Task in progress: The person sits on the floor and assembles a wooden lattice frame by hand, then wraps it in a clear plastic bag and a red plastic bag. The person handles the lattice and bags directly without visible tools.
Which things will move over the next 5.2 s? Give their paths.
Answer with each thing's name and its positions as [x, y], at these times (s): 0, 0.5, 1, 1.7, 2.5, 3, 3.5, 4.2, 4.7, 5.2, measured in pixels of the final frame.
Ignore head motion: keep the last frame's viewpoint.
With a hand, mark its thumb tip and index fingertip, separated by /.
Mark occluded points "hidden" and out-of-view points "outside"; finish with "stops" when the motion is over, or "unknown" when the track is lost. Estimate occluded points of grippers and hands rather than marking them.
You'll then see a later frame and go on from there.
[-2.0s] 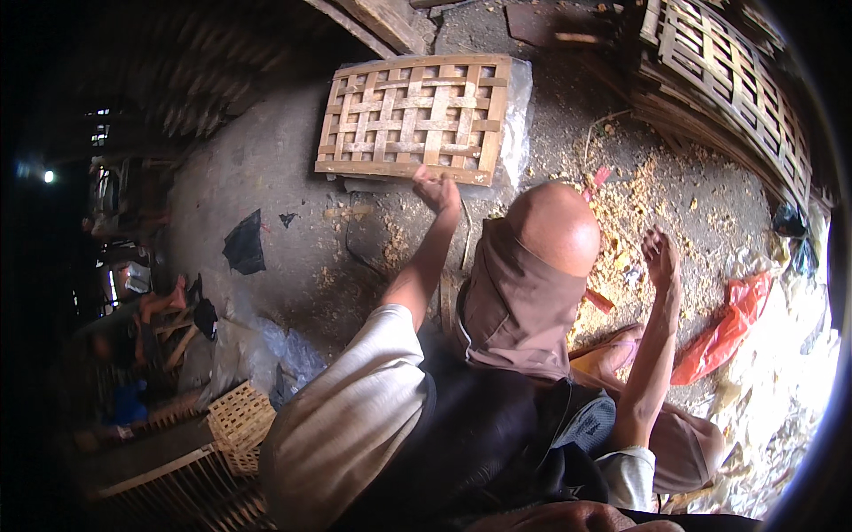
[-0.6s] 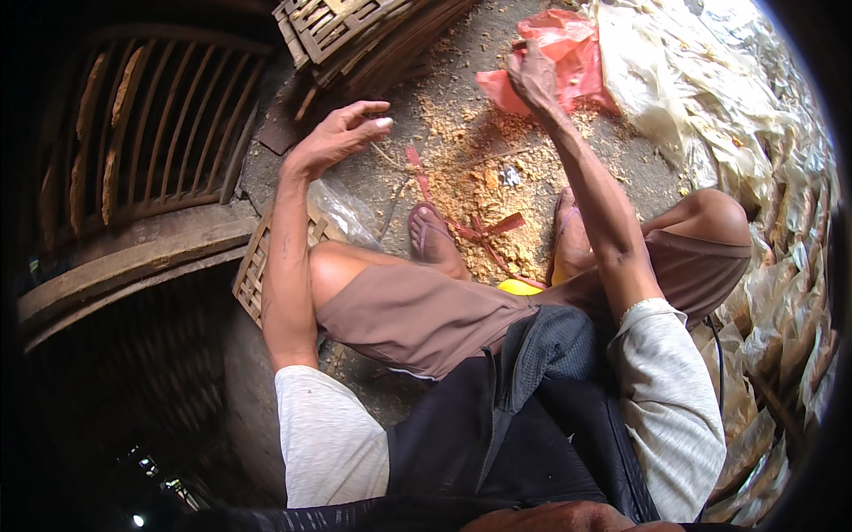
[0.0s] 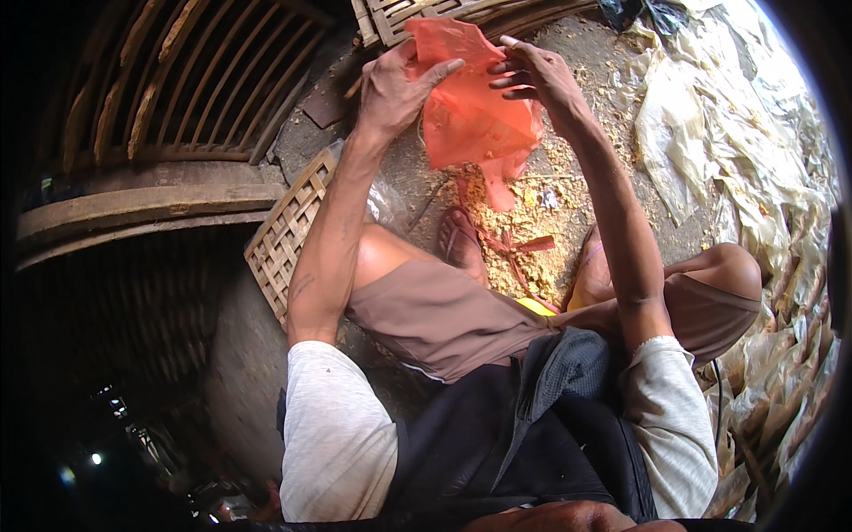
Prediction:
red plastic bag: [475, 106] [461, 120] [462, 121] [452, 103] [436, 103] [403, 96] [428, 102] [409, 93] [421, 89] [431, 55]
left hand: [461, 72]/[441, 52] [426, 64]/[418, 70] [435, 69]/[428, 84] [432, 62]/[426, 64] [356, 44]/[356, 45] [315, 50]/[320, 52] [322, 50]/[336, 55] [278, 59]/[297, 63] [258, 79]/[266, 76] [271, 77]/[269, 81]
right hand: [506, 43]/[491, 56] [502, 59]/[500, 52] [490, 80]/[485, 77] [481, 96]/[482, 95] [524, 119]/[528, 110] [519, 125]/[516, 112] [506, 132]/[508, 117] [507, 131]/[515, 132] [548, 76]/[543, 73] [570, 34]/[560, 44]

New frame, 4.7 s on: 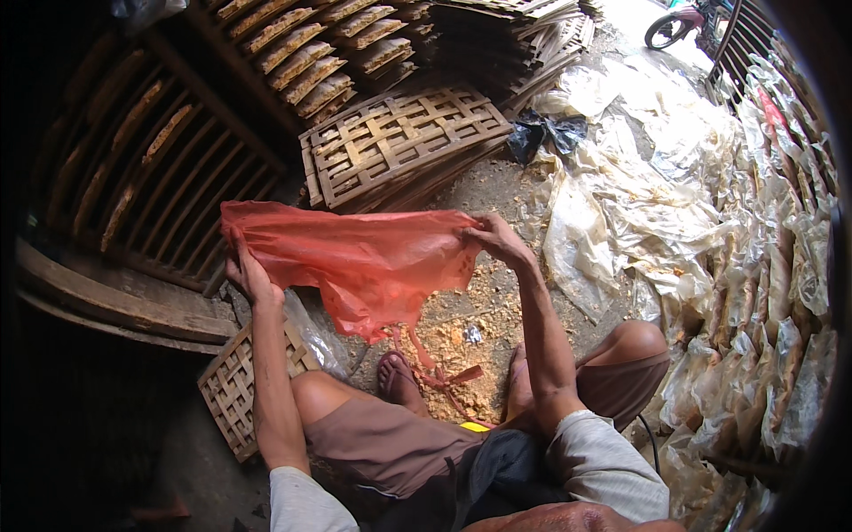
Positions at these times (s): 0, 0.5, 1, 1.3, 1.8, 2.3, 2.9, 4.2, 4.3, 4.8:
red plastic bag: [359, 259] [365, 230] [395, 239] [398, 243] [373, 310] [409, 285] [410, 280] [414, 255] [413, 260] [404, 297]
left hand: [234, 228]/[237, 223] [242, 227]/[239, 228] [313, 223]/[293, 207] [428, 274]/[402, 224] [353, 254]/[365, 241] [372, 246]/[377, 248] [360, 231]/[378, 252] [371, 273]/[368, 264] [367, 273]/[367, 266] [381, 272]/[387, 259]
right hand: [460, 231]/[456, 227] [474, 193]/[468, 202] [456, 191]/[445, 196] [416, 210]/[409, 199] [432, 219]/[433, 203] [414, 216]/[418, 210] [417, 216]/[428, 216] [468, 174]/[463, 181] [480, 169]/[474, 174] [389, 258]/[388, 245]

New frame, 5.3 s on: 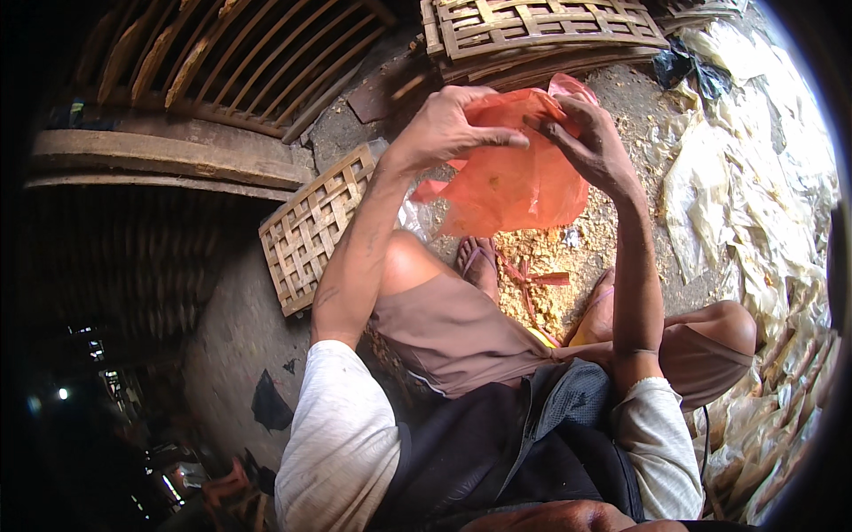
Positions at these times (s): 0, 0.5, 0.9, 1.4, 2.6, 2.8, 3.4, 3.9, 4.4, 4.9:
red plastic bag: [513, 170] [519, 167] [496, 130] [475, 145] [474, 124] [468, 117] [466, 119] [479, 109] [468, 110] [469, 117]
left hand: [520, 131]/[518, 113] [509, 132]/[508, 127] [484, 76]/[488, 72] [456, 63]/[466, 61] [420, 51]/[449, 53] [417, 51]/[445, 52] [413, 50]/[438, 48] [407, 48]/[433, 48] [388, 51]/[409, 45] [374, 52]/[400, 49]
right hand: [541, 126]/[542, 106] [555, 94]/[561, 75] [521, 135]/[504, 117] [524, 146]/[505, 130] [516, 147]/[498, 107] [518, 155]/[498, 120] [507, 168]/[498, 155] [517, 198]/[512, 190] [509, 221]/[503, 213] [494, 179]/[474, 185]

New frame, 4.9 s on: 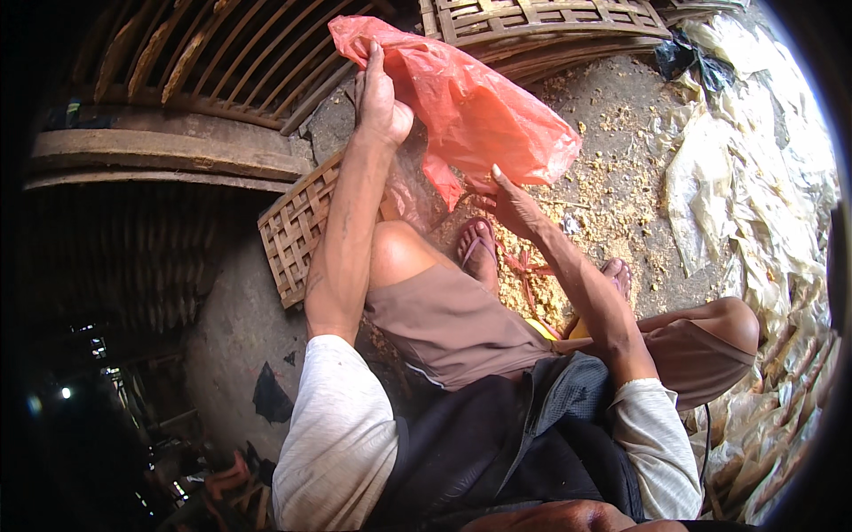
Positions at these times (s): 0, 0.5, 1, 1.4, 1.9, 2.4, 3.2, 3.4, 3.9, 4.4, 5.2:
red plastic bag: [466, 106] [459, 109] [462, 105] [458, 112] [458, 120] [463, 118] [464, 118] [474, 113] [440, 95] [443, 108] [453, 103]
left hand: [369, 42]/[395, 39] [363, 44]/[386, 39] [362, 41]/[376, 42] [358, 43]/[374, 43] [361, 43]/[377, 44] [372, 41]/[388, 41] [378, 50]/[399, 45] [382, 50]/[401, 45] [371, 50]/[389, 41] [377, 50]/[397, 43] [380, 51]/[398, 43]
right hand: [492, 169]/[472, 175] [493, 171]/[482, 171] [506, 170]/[496, 164] [507, 170]/[498, 167] [541, 149]/[519, 148] [549, 150]/[533, 148] [545, 148]/[536, 146] [550, 150]/[567, 154] [507, 199]/[523, 213] [486, 163]/[497, 128] [466, 182]/[476, 186]

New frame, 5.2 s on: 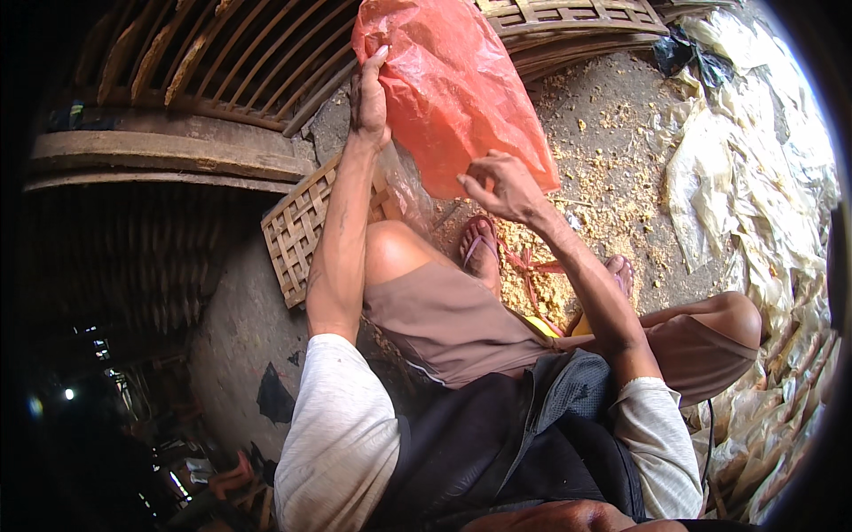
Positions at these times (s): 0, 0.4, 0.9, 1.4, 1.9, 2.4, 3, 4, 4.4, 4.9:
red plastic bag: [453, 100] [453, 107] [450, 106] [428, 160] [418, 196] [296, 181] [320, 231] [282, 207] [297, 218] [300, 216]
left hand: [380, 50]/[398, 41] [373, 50]/[395, 41] [356, 82]/[349, 81] [356, 206]/[346, 199] [341, 243]/[342, 241] [243, 262]/[253, 259] [306, 298]/[305, 297] [283, 284]/[281, 284] [278, 279]/[277, 277] [281, 278]/[281, 284]
right hand: [467, 178]/[477, 182] [565, 148]/[564, 159] [579, 133]/[585, 123] [557, 147]/[558, 150] [523, 111]/[521, 113] [384, 87]/[381, 86] [407, 187]/[412, 176] [387, 169]/[408, 159] [383, 178]/[405, 169] [381, 174]/[386, 180]

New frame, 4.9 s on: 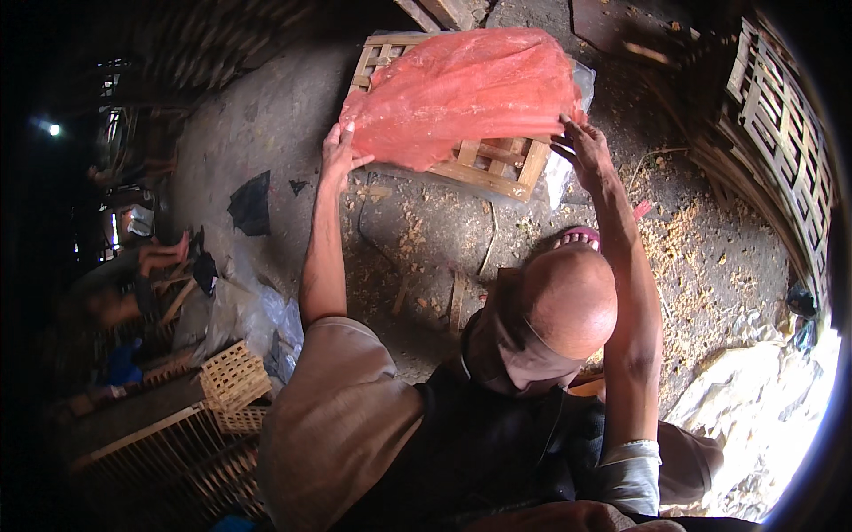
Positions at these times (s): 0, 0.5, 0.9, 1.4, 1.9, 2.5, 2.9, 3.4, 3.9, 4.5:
red plastic bag: [459, 96] [472, 102] [455, 59] [457, 101] [462, 105] [438, 111] [478, 96] stops
woven bamboo lattice tray: [785, 133] [785, 133] [785, 133] [785, 133] [785, 133] [785, 133] [785, 133] [785, 133] [778, 149] [798, 140]
left hand: [353, 123]/[345, 124] [377, 133]/[374, 128] [345, 64]/[336, 57] [364, 131]/[358, 125] [366, 134]/[357, 137] [351, 145]/[329, 149] [387, 120]/[360, 118] [717, 164]/[735, 141] [748, 166]/[774, 158] unknown
right hand: [561, 118]/[554, 123] [555, 156]/[548, 154] [556, 81]/[554, 75] [524, 169]/[521, 172] [529, 170]/[531, 172] [590, 213]/[588, 212] [635, 242]/[628, 242] [647, 230]/[639, 218] [673, 233]/[665, 223] [731, 251]/[709, 229]

